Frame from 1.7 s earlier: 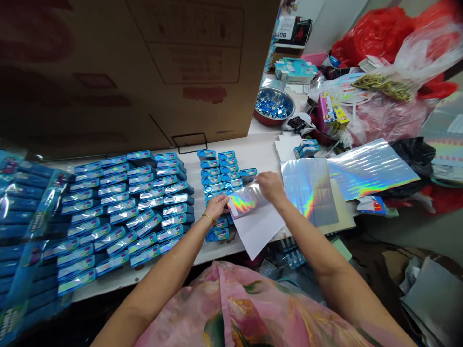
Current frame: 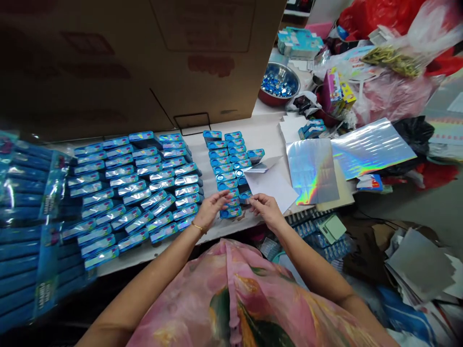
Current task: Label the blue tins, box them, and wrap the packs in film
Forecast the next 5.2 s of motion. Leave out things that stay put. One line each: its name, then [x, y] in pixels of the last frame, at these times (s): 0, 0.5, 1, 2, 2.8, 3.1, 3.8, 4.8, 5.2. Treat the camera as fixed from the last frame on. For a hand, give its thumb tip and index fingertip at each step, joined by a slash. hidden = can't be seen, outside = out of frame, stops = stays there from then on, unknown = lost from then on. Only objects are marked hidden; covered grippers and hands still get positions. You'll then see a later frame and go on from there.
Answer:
small holographic sticker: [243, 200] [225, 216] [226, 214] hidden [230, 213] stops
small holographic sticker: hidden hidden hidden hidden [268, 185] [245, 192] [225, 204] hidden hidden
left hand: [227, 195]/[230, 190] [218, 216]/[214, 210] [218, 214]/[215, 207] [257, 180]/[253, 173] [247, 170]/[244, 164] [235, 200]/[233, 185] [216, 203]/[212, 200] [236, 173]/[237, 173] [257, 174]/[253, 169]
right hand: [249, 199]/[248, 202] [232, 214]/[233, 217] [233, 211]/[234, 213] [267, 175]/[263, 170] [276, 180]/[274, 183] [250, 191]/[251, 193] [231, 202]/[233, 205] [261, 172]/[255, 162] [266, 183]/[258, 177]

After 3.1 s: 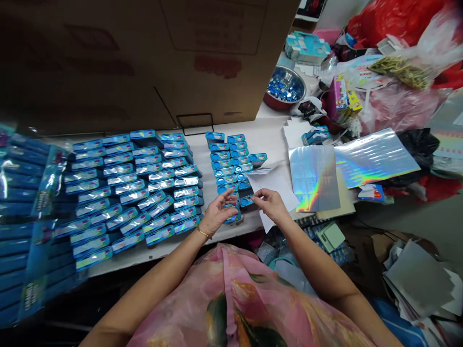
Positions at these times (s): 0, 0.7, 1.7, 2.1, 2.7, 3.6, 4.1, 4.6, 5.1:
small holographic sticker: [246, 198] [224, 208] hidden hidden hidden [226, 208] stops
small holographic sticker: hidden hidden hidden hidden [272, 178] [222, 196] [223, 199] stops
left hand: [236, 207]/[233, 190] [215, 208]/[211, 204] [237, 178]/[238, 178] [258, 179]/[254, 174] [251, 174]/[247, 169] [214, 197]/[210, 190] [215, 199]/[213, 193] unknown
right hand: [251, 197]/[252, 200] [231, 207]/[233, 210] [263, 179]/[257, 168] [267, 189]/[260, 182] [276, 182]/[273, 182] [227, 195]/[229, 198] [231, 196]/[231, 193] [243, 195]/[236, 190] [272, 180]/[268, 179]

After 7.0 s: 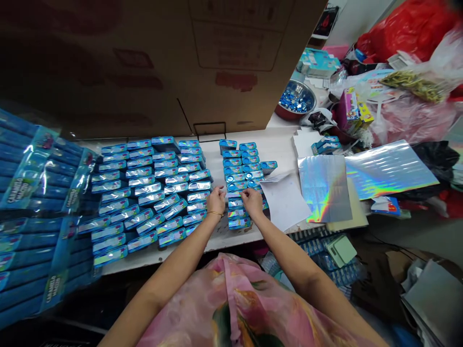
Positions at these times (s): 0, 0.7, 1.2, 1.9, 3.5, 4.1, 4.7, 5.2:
holographic label sheet with white backing: [285, 200] [285, 200] [281, 199] [282, 204] [286, 195] [282, 199] [280, 191] [278, 191]
left hand: [225, 192]/[225, 187] [228, 201]/[233, 196] [280, 185]/[277, 185] [273, 189]/[273, 182] [225, 186]/[227, 188] [248, 178]/[247, 176] [278, 182]/[279, 177] [268, 181]/[269, 177]
right hand: [242, 193]/[242, 195] [255, 196]/[248, 188] [285, 197]/[278, 191] [293, 188]/[289, 187] [240, 184]/[241, 185] [284, 176]/[295, 168] [289, 180]/[280, 172] [291, 183]/[286, 183]

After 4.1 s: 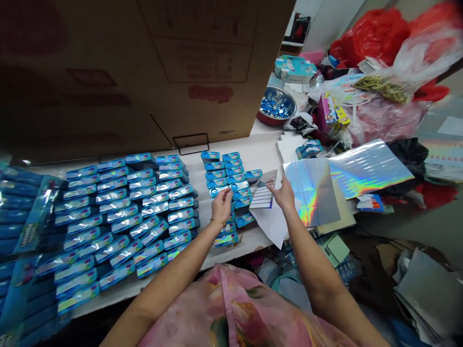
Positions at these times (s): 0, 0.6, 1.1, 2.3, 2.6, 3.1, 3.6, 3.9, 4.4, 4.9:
holographic label sheet with white backing: [268, 209] [266, 202] [263, 203] [271, 204] [271, 204] [271, 211] [277, 214] [274, 221] [270, 208] [270, 208]
small holographic sticker: hidden hidden hidden hidden hidden hidden hidden hidden [263, 182] [219, 188]
left hand: [231, 192]/[231, 189] [262, 194]/[263, 188] [253, 193]/[254, 187] [207, 193]/[203, 187] [204, 196]/[205, 188] [258, 202]/[259, 199] [269, 195]/[269, 198] [272, 197]/[274, 195] [246, 185]/[248, 180] [211, 186]/[211, 184]
right hand: [268, 186]/[279, 177] [272, 192]/[263, 184] [273, 196]/[268, 196] [222, 189]/[223, 190] [225, 196]/[219, 191] [269, 192]/[264, 186] [270, 188]/[265, 188] [277, 195]/[270, 192] [271, 184]/[268, 185] [227, 183]/[229, 188]

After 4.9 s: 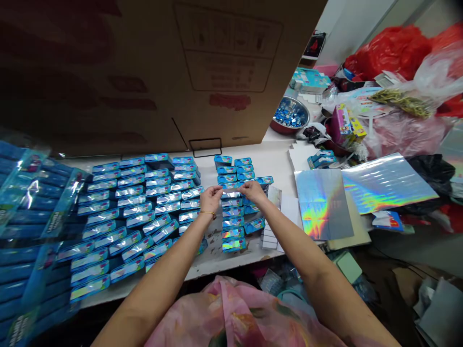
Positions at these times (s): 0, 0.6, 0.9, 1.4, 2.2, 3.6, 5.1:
holographic label sheet with white backing: [279, 220] [279, 220] [279, 220] [280, 224] [267, 231] [258, 222] [271, 247]
small holographic sticker: [231, 192] [218, 181] [219, 180] [237, 181] stops
small holographic sticker: hidden hidden hidden hidden hidden [214, 177] [229, 172]
left hand: [223, 189]/[222, 187] [215, 187]/[215, 183] [218, 188]/[219, 184] [249, 201]/[250, 199] [261, 201]/[264, 198] [211, 179]/[210, 171] [229, 196]/[230, 192]
right hand: [238, 188]/[240, 192] [229, 184]/[231, 185] [231, 194]/[225, 186] [271, 198]/[266, 197] [268, 201]/[263, 199] [226, 174]/[225, 177] [282, 203]/[290, 194]

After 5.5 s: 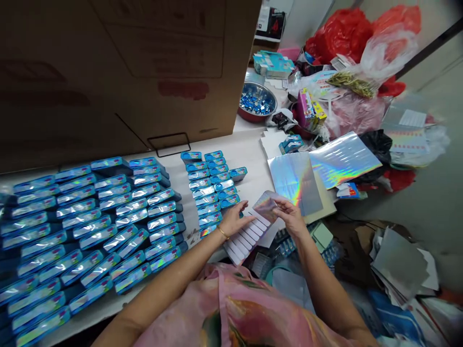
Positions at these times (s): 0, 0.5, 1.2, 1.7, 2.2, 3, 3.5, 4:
holographic label sheet with white backing: [253, 229] [238, 226] [217, 227] [215, 227] [209, 226] stops
small holographic sticker: hidden hidden hidden [206, 185] [188, 170] [187, 173] [187, 167] [189, 168]
left hand: [253, 215]/[251, 206] [242, 197]/[237, 203] [212, 192]/[211, 197] [203, 193]/[203, 195] [180, 172]/[179, 170] [178, 167]/[176, 169] [180, 166]/[176, 164] [188, 171]/[186, 165]
right hand: [272, 209]/[270, 200] [241, 193]/[232, 189] [212, 187]/[208, 185] [211, 186]/[210, 188] [194, 171]/[198, 172] [190, 167]/[195, 169] [196, 165]/[197, 168] [198, 173]/[193, 168]

